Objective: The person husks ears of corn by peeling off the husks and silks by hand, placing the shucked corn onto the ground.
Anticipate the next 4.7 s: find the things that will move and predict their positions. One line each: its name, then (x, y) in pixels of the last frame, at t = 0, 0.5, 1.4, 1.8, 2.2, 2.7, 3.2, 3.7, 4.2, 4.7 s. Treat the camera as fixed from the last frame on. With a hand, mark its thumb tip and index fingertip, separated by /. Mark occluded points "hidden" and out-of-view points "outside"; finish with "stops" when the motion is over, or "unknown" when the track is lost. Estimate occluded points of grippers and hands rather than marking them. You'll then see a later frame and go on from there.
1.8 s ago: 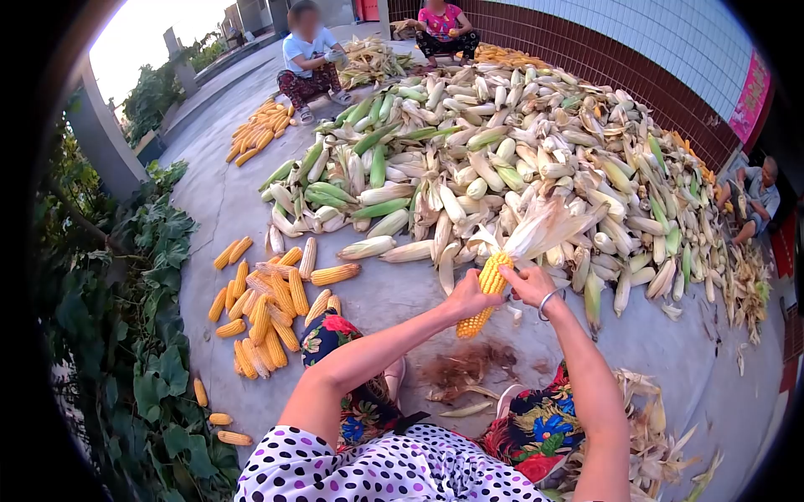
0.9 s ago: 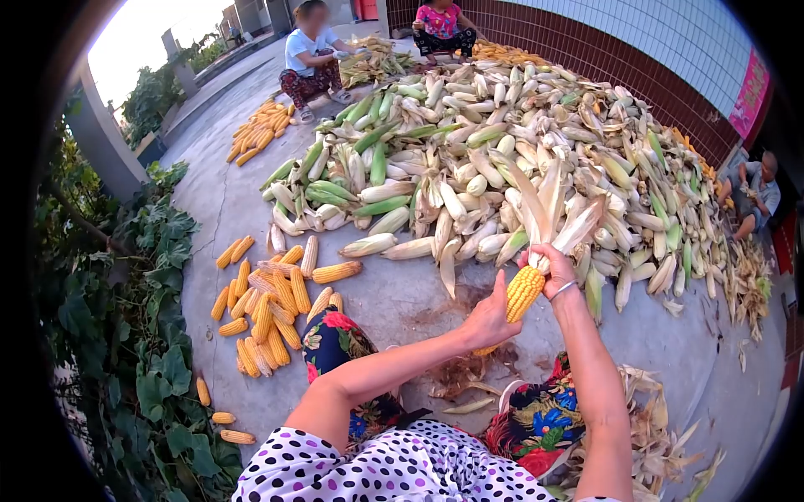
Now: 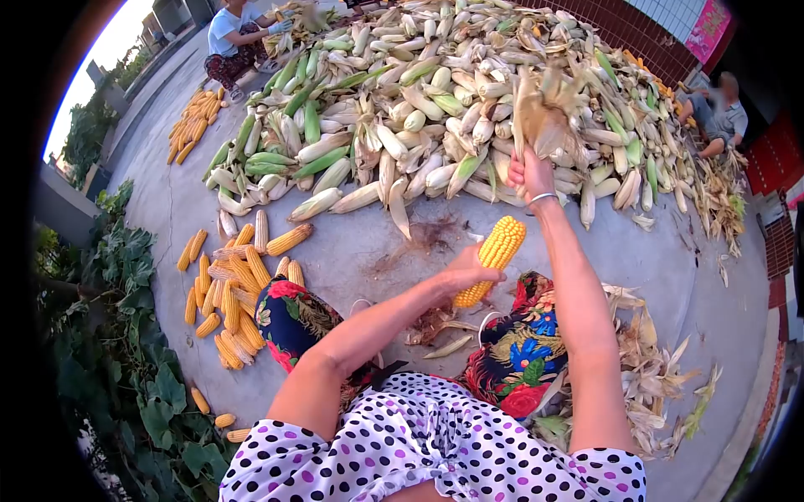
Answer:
yellow ear of corn: (491, 260) (240, 240) stops
large ear of corn: (358, 197) (358, 197) (364, 189) (370, 213) (413, 227) (446, 193) (408, 173) (408, 166) (414, 164) (453, 164)
bunch of dry corn husk: (545, 119) (585, 295) hidden hidden hidden hidden hidden hidden hidden hidden
left hand: (504, 278)/(502, 262) (243, 267)/(243, 251) (362, 203)/(357, 184) (375, 221)/(361, 215) (416, 230)/(417, 233) (423, 166)/(416, 154) (361, 131)/(374, 128) (366, 128)/(382, 124) (370, 133)/(379, 128) (411, 123)/(423, 135)
right hand: (515, 145)/(513, 156) (586, 299)/(596, 292) (523, 240)/(525, 240) (519, 236)/(519, 234) (489, 224)/(484, 194) (477, 214)/(487, 188) (423, 214)/(435, 158) (424, 202)/(431, 153) (410, 207)/(441, 167) (461, 129)/(458, 134)

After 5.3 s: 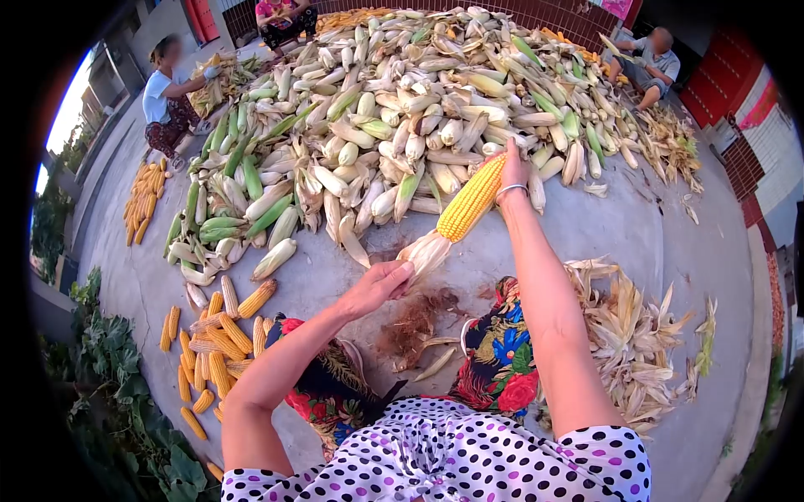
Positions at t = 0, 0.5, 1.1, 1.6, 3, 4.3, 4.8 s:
large ear of corn: (472, 198) (402, 240) (388, 271) (387, 260) (399, 247) (285, 233) (300, 229)
bunch of pale corn husk: (425, 255) (409, 209) (445, 191) (412, 166) (427, 127) (363, 251) (379, 329)
left hand: (410, 263)/(411, 290) (379, 191)/(417, 197) (405, 263)/(404, 246) (407, 248)/(403, 243) (412, 248)/(413, 242) (279, 207)/(291, 214) (295, 201)/(309, 209)
right hand: (511, 138)/(497, 153) (426, 169)/(403, 184) (498, 143)/(476, 153) (386, 205)/(384, 208) (419, 144)/(411, 165) (387, 269)/(383, 238) (405, 324)/(392, 318)

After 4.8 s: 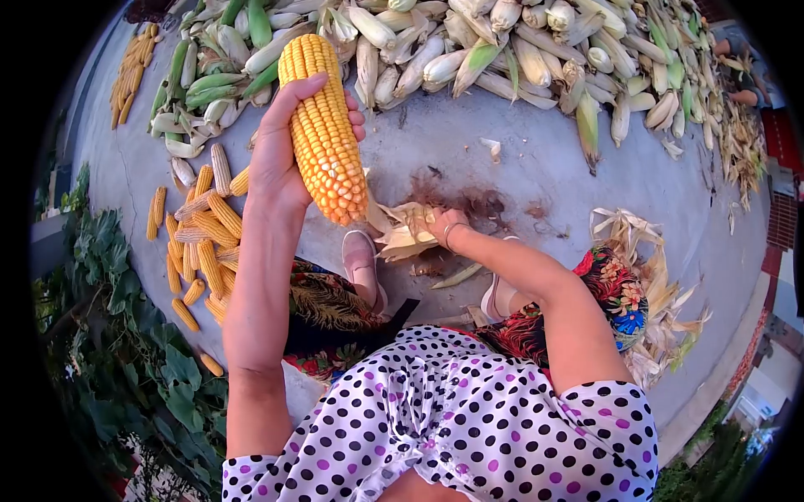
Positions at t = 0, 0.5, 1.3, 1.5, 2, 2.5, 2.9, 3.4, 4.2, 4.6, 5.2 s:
large ear of corn: (323, 129) (350, 125) (390, 120) (385, 124) (403, 141) (339, 108) (321, 109) (348, 118) (391, 132) (235, 196) (181, 247)
bunch of pale corn husk: (407, 231) (487, 225) (486, 153) (547, 197) (645, 247) (408, 141) (385, 167) (646, 268) hidden hidden hidden
clump of brown corn silk: (462, 211) (508, 186) (597, 205) (607, 205) (621, 223) (585, 187) (585, 187) (640, 238) (648, 272) stops
right hand: (440, 232)/(424, 219) (520, 217)/(521, 208) (511, 165)/(503, 150) (569, 207)/(565, 186) (660, 255)/(660, 247) (429, 162)/(421, 141) (407, 177)/(402, 166) (649, 257)/(654, 247) unknown

